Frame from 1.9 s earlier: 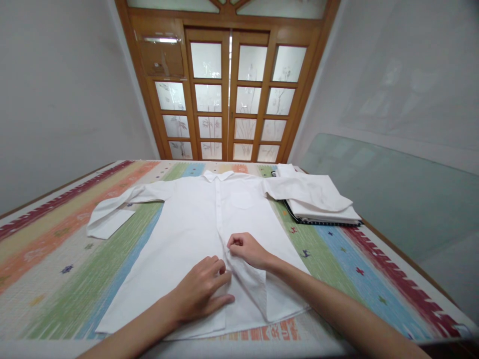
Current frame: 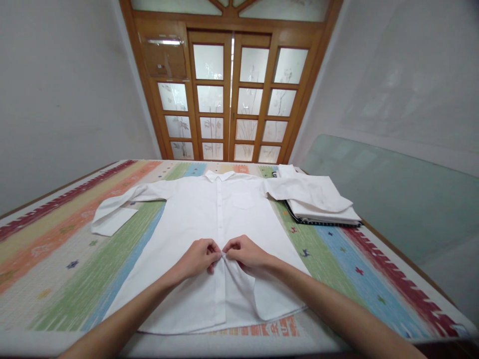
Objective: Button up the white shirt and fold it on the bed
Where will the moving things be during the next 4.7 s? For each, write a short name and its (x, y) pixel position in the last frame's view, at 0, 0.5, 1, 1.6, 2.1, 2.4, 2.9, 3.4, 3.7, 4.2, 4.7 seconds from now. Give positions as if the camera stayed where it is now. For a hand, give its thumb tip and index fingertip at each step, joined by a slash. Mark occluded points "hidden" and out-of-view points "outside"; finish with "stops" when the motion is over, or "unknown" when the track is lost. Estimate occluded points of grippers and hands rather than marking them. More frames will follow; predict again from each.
left hand: (222, 255)/(220, 258) (225, 253)/(216, 250) (222, 253)/(219, 260) (221, 251)/(217, 259) (216, 258)/(214, 262) (178, 244)/(173, 237) (210, 259)/(217, 240) (176, 256)/(176, 233) (166, 263)/(166, 240) (214, 241)/(216, 224) (195, 256)/(198, 232)
right hand: (228, 255)/(223, 258) (225, 254)/(223, 256) (224, 258)/(223, 256) (223, 254)/(224, 257) (226, 252)/(223, 252) (239, 253)/(235, 247) (235, 283)/(222, 255) (258, 254)/(255, 230) (260, 275)/(251, 247) (233, 234)/(224, 222) (235, 288)/(220, 254)

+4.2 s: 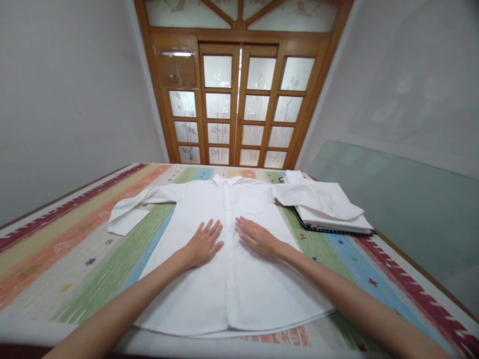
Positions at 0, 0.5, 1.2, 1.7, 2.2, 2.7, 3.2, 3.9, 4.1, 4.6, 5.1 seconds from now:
left hand: (223, 244)/(224, 228) (205, 258)/(207, 234) (196, 250)/(183, 230) (168, 233)/(161, 219) (172, 241)/(165, 248) (165, 267)/(161, 254) (195, 228)/(196, 220) (185, 219)/(182, 213) (199, 210)/(194, 203) (208, 202)/(202, 196) (207, 202)/(202, 197)
right hand: (241, 238)/(233, 226) (244, 292)/(229, 257) (241, 266)/(233, 243) (190, 297)/(187, 259) (190, 274)/(195, 243) (204, 282)/(204, 247) (227, 233)/(225, 221) (249, 332)/(228, 285) (244, 319)/(223, 299) (246, 238)/(238, 230) (238, 186)/(239, 183)

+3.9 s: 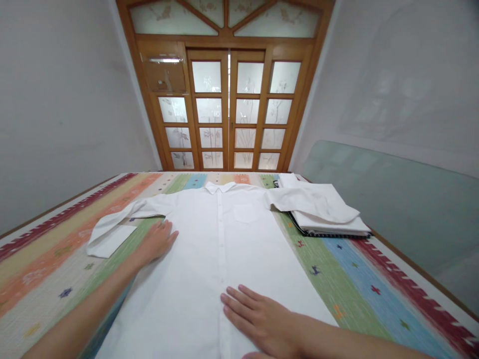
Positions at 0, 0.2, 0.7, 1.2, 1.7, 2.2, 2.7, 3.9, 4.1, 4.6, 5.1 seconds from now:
white button-up shirt: (221, 249) (221, 250) (222, 248) (222, 243) stops
left hand: (177, 234)/(173, 227) (192, 221)/(187, 214) (200, 212)/(195, 206) (200, 213)/(194, 207) (200, 213)/(195, 207) (202, 207)/(198, 201) (207, 194)/(209, 194) (209, 187)/(211, 186) (209, 187)/(210, 181) (213, 192)/(209, 191) (199, 200)/(194, 195)
right hand: outside/(222, 313) (243, 351)/(217, 329) (241, 252)/(232, 243) (232, 192)/(233, 190) (231, 193)/(231, 192) (237, 194)/(246, 189) unknown

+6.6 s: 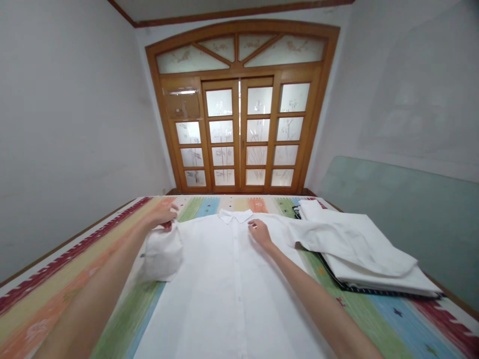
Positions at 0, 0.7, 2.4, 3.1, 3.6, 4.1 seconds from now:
white button-up shirt: hidden (238, 284) (237, 273) stops
right hand: (249, 227)/(246, 225) (250, 224)/(244, 223) (277, 231)/(276, 232) (270, 228)/(267, 225) (238, 250)/(241, 236) (259, 244)/(266, 233)

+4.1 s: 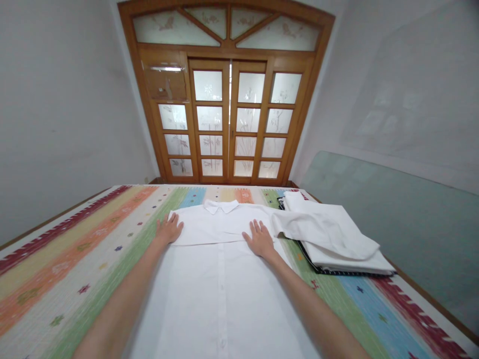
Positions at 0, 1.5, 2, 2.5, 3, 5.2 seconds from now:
white button-up shirt: (221, 264) (220, 266) (222, 271) (221, 272) (221, 275) (222, 265)
left hand: (181, 223)/(179, 216) (212, 237)/(207, 226) (255, 246)/(253, 230) (234, 243)/(232, 230) (251, 259)/(250, 235) (174, 235)/(175, 229)
right hand: (244, 234)/(251, 223) (318, 216)/(321, 209) (293, 221)/(304, 225) (250, 233)/(246, 233) (244, 227)/(248, 231) (262, 204)/(261, 208)

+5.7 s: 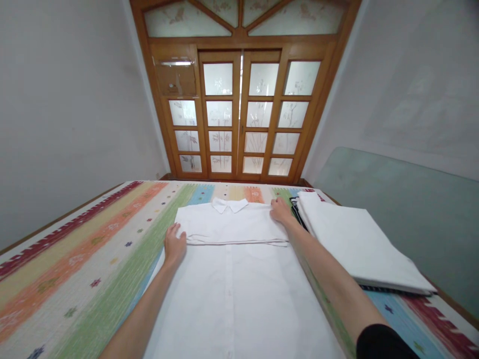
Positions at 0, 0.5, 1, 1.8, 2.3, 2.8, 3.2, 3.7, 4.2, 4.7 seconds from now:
white button-up shirt: (228, 266) (228, 267) (230, 268) (229, 278) (230, 285) (230, 280) (230, 289) (231, 296) stops
left hand: (182, 232)/(182, 225) (182, 234)/(181, 224) (188, 234)/(193, 223) (183, 269)/(183, 252) (147, 290)/(140, 272) unknown
right hand: (272, 211)/(271, 205) (259, 225)/(266, 217) (264, 229)/(270, 220) (281, 284)/(280, 261) (320, 321)/(316, 292) (302, 289)/(302, 277) (311, 292)/(303, 279) (319, 284)/(316, 285) (307, 271)/(307, 272) (307, 277)/(306, 272)

